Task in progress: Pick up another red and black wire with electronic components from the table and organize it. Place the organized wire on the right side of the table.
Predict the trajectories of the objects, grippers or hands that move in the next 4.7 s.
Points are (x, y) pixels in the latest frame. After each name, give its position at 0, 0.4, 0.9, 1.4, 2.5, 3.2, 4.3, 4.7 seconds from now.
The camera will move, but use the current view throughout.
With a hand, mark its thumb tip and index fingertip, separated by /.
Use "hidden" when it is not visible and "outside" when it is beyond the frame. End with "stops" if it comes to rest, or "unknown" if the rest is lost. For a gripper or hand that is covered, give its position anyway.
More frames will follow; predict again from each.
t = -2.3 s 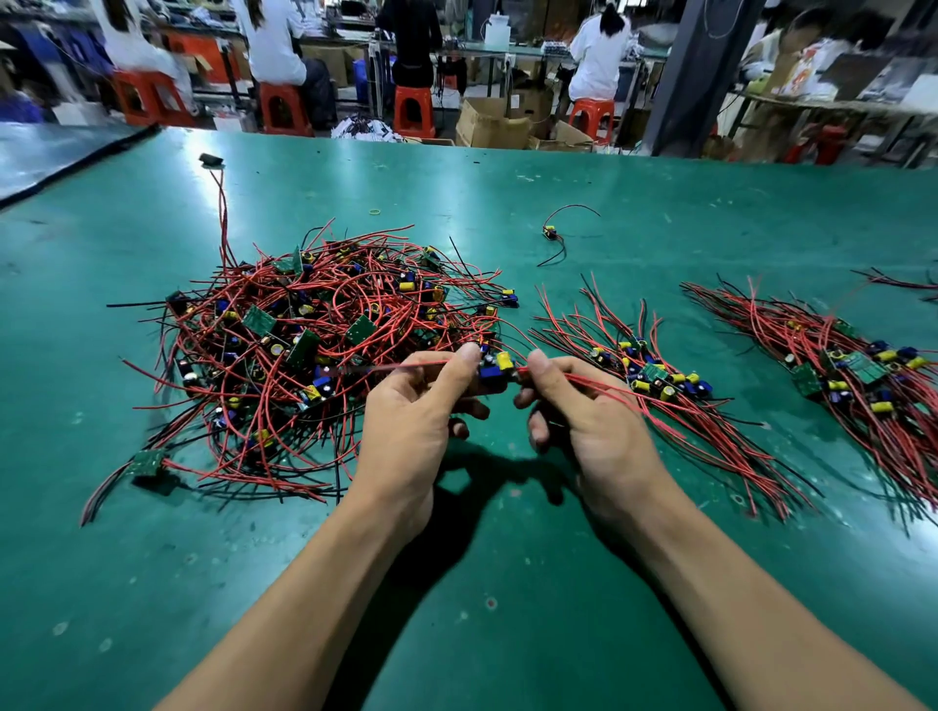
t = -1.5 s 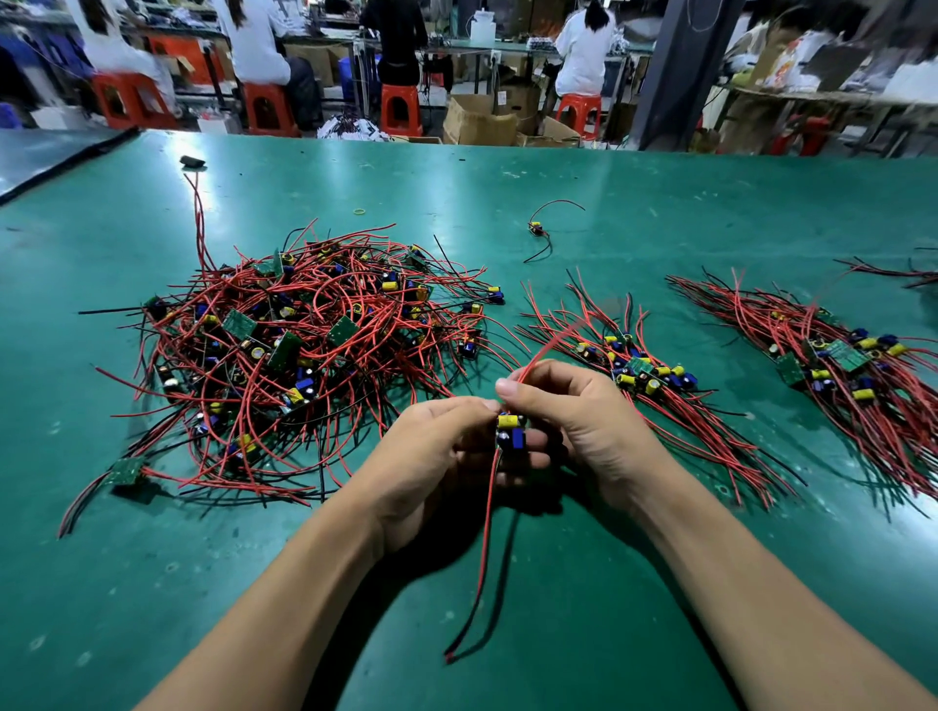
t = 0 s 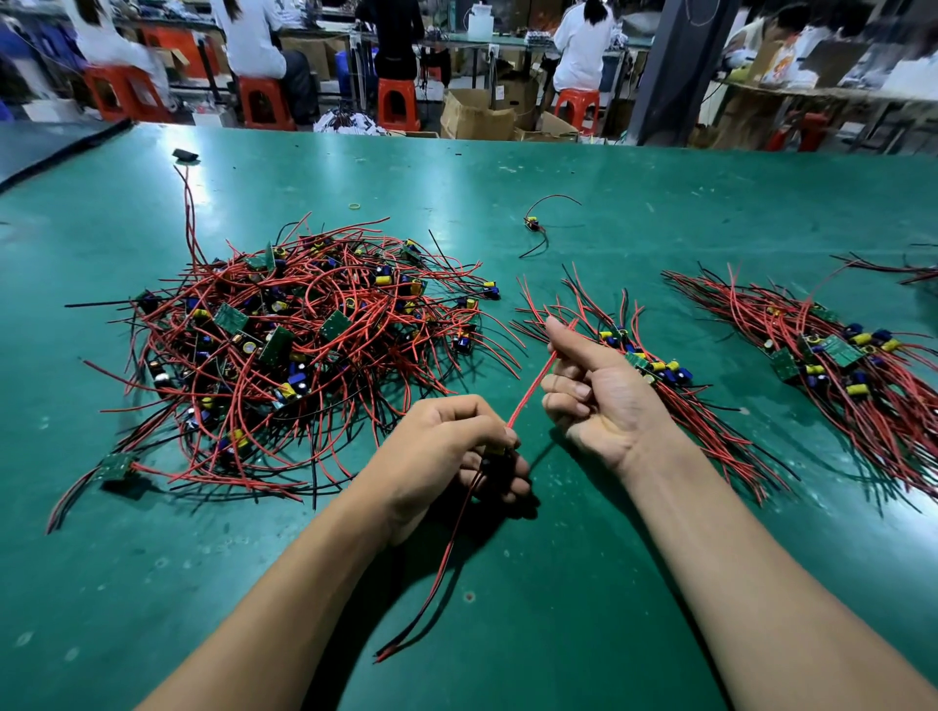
small circuit board with red and black wires: (497, 457) (489, 443) (505, 475) (492, 427) hidden (583, 368) hidden hidden
small circuit board with red and black wires: (466, 302) (466, 302) (466, 302) (466, 302) (466, 302) (452, 302) (527, 374) (580, 409)
left hand: (510, 441)/(509, 447) (495, 418)/(501, 427) (522, 452)/(525, 469) (489, 380)/(506, 409) (457, 362)/(506, 395) (434, 360)/(483, 382) (479, 378)/(499, 389) (450, 339)/(521, 421)
right hand: (548, 323)/(559, 349) (486, 380)/(492, 399) (551, 328)/(550, 354) (539, 330)/(523, 360) (541, 390)/(547, 372) (448, 341)/(451, 311) (554, 312)/(532, 311) (542, 316)/(522, 322)

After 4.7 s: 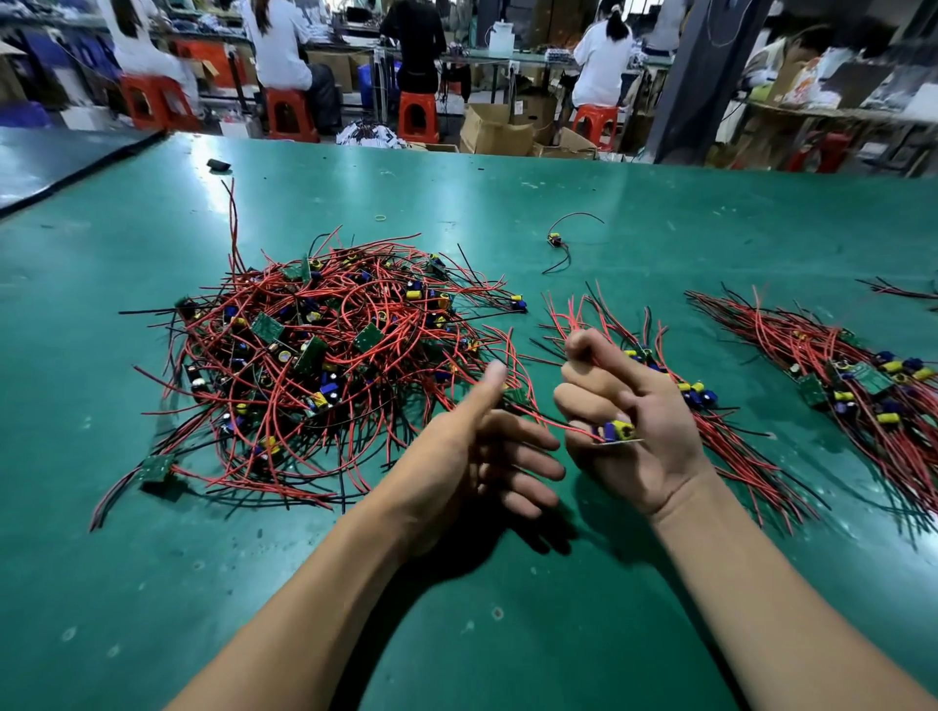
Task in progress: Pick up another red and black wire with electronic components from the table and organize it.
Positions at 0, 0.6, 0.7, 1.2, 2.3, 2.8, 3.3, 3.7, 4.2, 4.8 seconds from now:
small circuit board with red and black wires: (617, 432) (514, 397) (515, 396) (553, 396) (527, 448) (522, 450) (521, 449) (515, 456) (516, 456) (508, 455)
left hand: (488, 358)/(553, 441) (509, 403)/(503, 396) (513, 408)/(505, 397) (518, 465)/(555, 422) (528, 426)/(544, 440) (525, 428)/(544, 432) (521, 425)/(534, 432) (520, 425)/(535, 438) stops
right hand: (575, 337)/(556, 343) (562, 354)/(562, 373) (537, 368)/(541, 385) (542, 380)/(533, 382) (507, 412)/(500, 405) (519, 405)/(524, 403) (518, 401)/(525, 405) (517, 406)/(504, 413) (561, 358)/(555, 369) (605, 338)/(604, 363)

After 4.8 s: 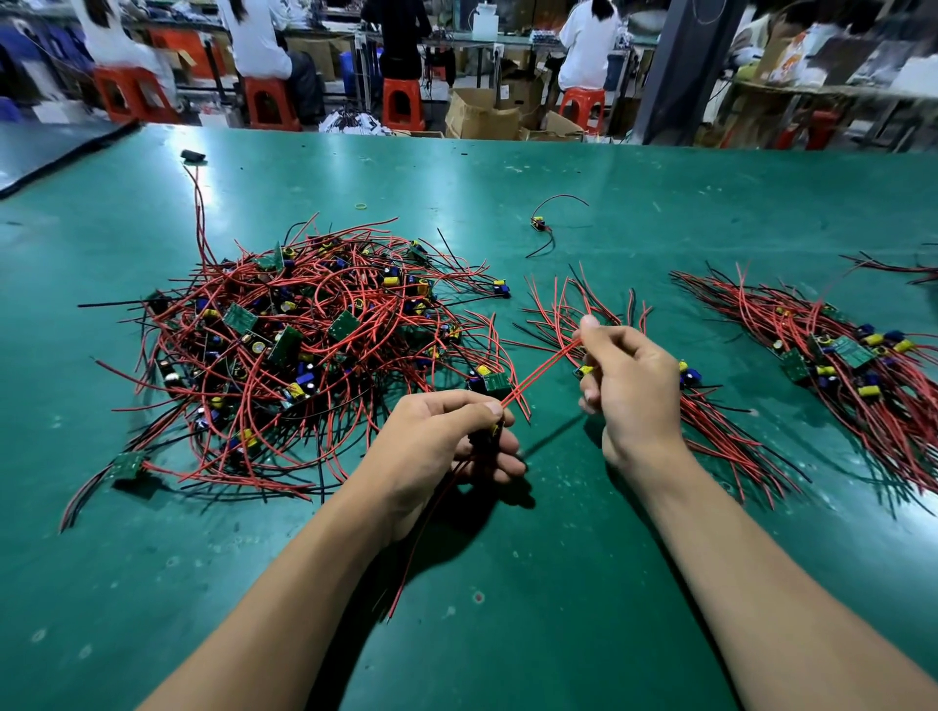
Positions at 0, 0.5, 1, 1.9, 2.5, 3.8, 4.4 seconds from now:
small circuit board with red and black wires: (485, 437) (483, 436) (489, 444) (468, 385) (521, 383) (500, 434) (500, 436)
left hand: (498, 412)/(511, 425) (495, 412)/(509, 423) (502, 418)/(512, 430) (467, 354)/(477, 354) (484, 381)/(500, 389) (504, 420)/(517, 430) (500, 420)/(520, 427)
right hand: (584, 317)/(583, 343) (584, 316)/(578, 339) (571, 333)/(580, 341) (451, 411)/(468, 408) (517, 371)/(524, 389) (492, 399)/(502, 400) (545, 335)/(560, 347)

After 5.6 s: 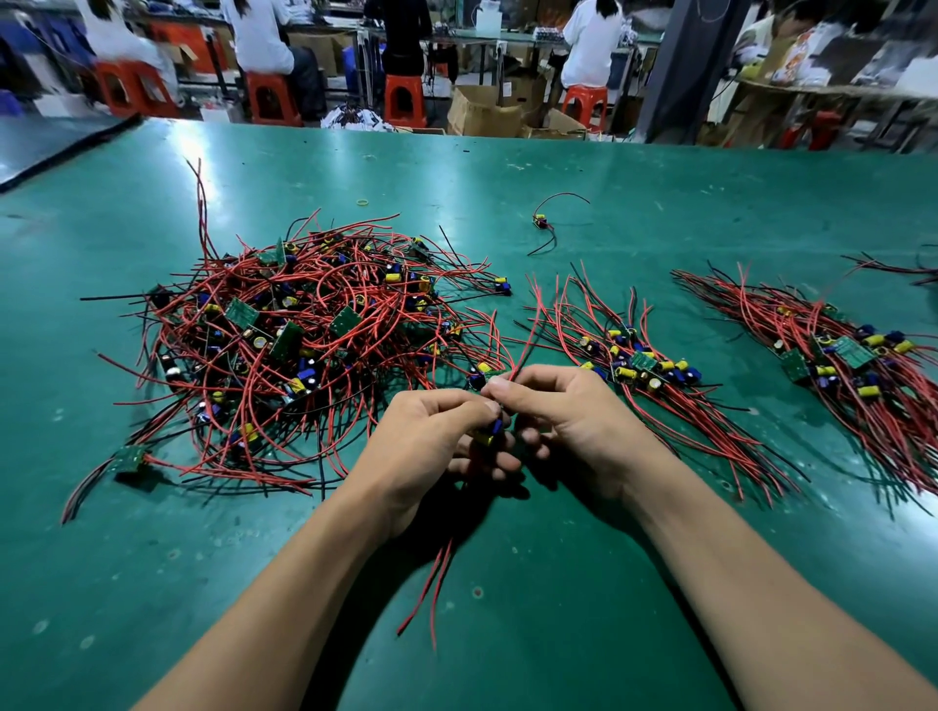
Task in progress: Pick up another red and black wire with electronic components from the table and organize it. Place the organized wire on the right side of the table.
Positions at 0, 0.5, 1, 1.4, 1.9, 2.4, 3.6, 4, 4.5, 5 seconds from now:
small circuit board with red and black wires: (491, 432) (503, 446) (501, 412) (505, 393) (554, 374) (593, 359) hidden hidden hidden hidden
small circuit board with red and black wires: (495, 379) (495, 379) (495, 379) (495, 379) (495, 379) (497, 377) (553, 390) (528, 417) (516, 421) (499, 425)
left hand: (499, 414)/(517, 426) (510, 429)/(524, 445) (470, 355)/(512, 395) (437, 337)/(501, 368) (447, 351)/(482, 370) (458, 360)/(494, 399) (520, 403)/(518, 343) (524, 401)/(527, 377) (509, 408)/(511, 402) (504, 404)/(514, 409)
right hand: (489, 382)/(491, 401) (565, 328)/(576, 342) (568, 313)/(547, 337) (485, 394)/(503, 375) (544, 369)/(552, 338) (513, 381)/(501, 363) (550, 383)/(540, 363) (537, 378)/(520, 379) (501, 395)/(497, 384) (499, 386)/(496, 389)

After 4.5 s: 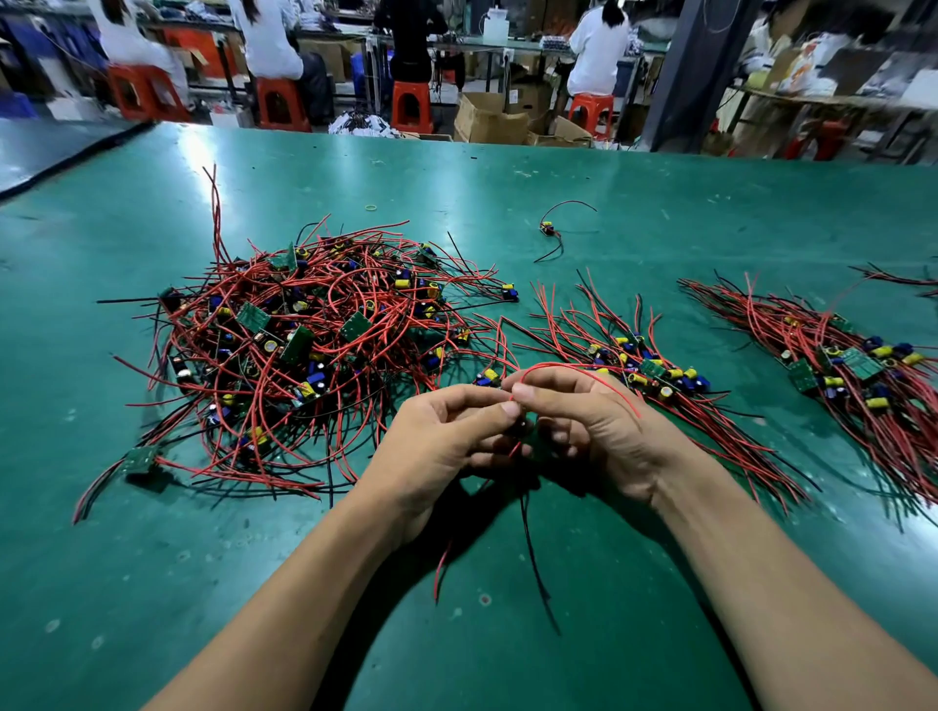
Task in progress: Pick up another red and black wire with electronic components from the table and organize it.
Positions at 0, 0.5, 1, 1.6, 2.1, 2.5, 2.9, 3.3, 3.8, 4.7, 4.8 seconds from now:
small circuit board with red and black wires: (525, 428) (507, 431) (504, 442) (512, 461) (515, 462) (510, 462) (496, 435) (505, 456) (510, 461) (507, 462) (503, 466)
left hand: (517, 415)/(518, 408) (512, 410)/(522, 415) (511, 416)/(521, 428) (520, 438)/(531, 452) (523, 437)/(533, 451) (517, 438)/(529, 451) (501, 408)/(519, 416) (513, 431)/(520, 442) (521, 431)/(526, 445) (520, 435)/(521, 455) (516, 440)/(522, 458)
right hand: (509, 402)/(504, 390) (507, 393)/(503, 395) (503, 388)/(517, 402) (567, 340)/(573, 350) (600, 327)/(608, 347) (598, 324)/(594, 343) (498, 391)/(495, 396) (511, 385)/(513, 390) (550, 351)/(550, 363) (599, 317)/(601, 334) (620, 313)/(622, 326)

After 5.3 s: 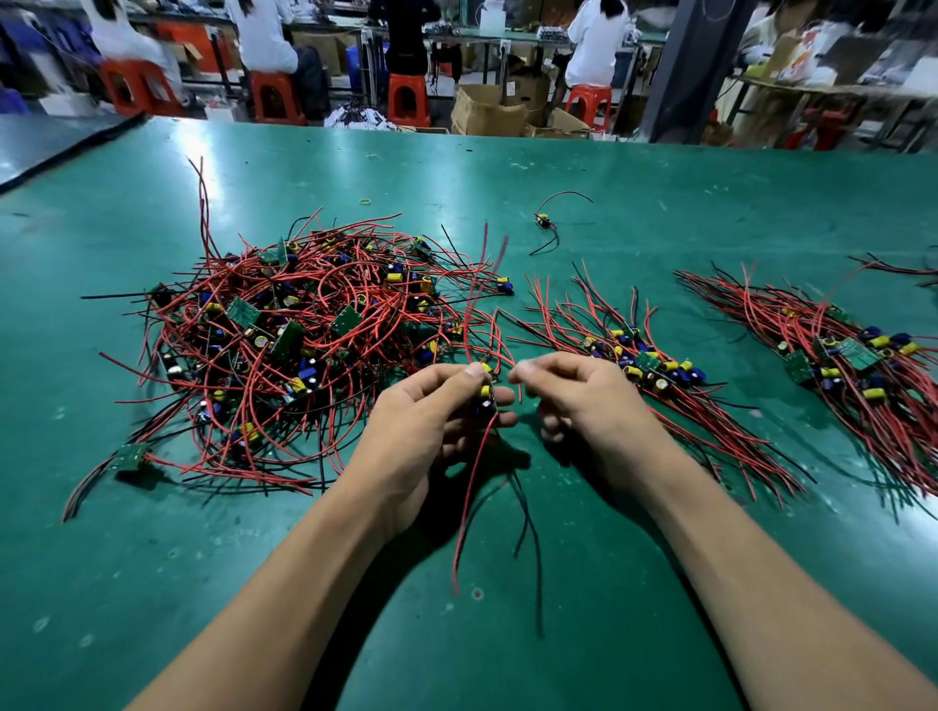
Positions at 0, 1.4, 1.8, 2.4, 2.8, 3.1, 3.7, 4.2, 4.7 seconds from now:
small circuit board with red and black wires: (485, 399) (515, 394) (508, 401) (498, 418) (493, 430) (484, 442) stops
left hand: (483, 366)/(486, 377) (517, 389)/(530, 390) (516, 411)/(509, 402) (506, 408)/(515, 409) (513, 408)/(518, 418) (515, 415)/(513, 426) (497, 399)/(511, 410) (510, 401)/(510, 423) (508, 401)/(510, 423)
right hand: (511, 375)/(508, 385) (512, 345)/(501, 375) (502, 374)/(497, 380) (494, 383)/(497, 393) (499, 374)/(517, 389) (537, 341)/(550, 346) (496, 385)/(505, 388) (539, 340)/(536, 349) (564, 321)/(556, 338)

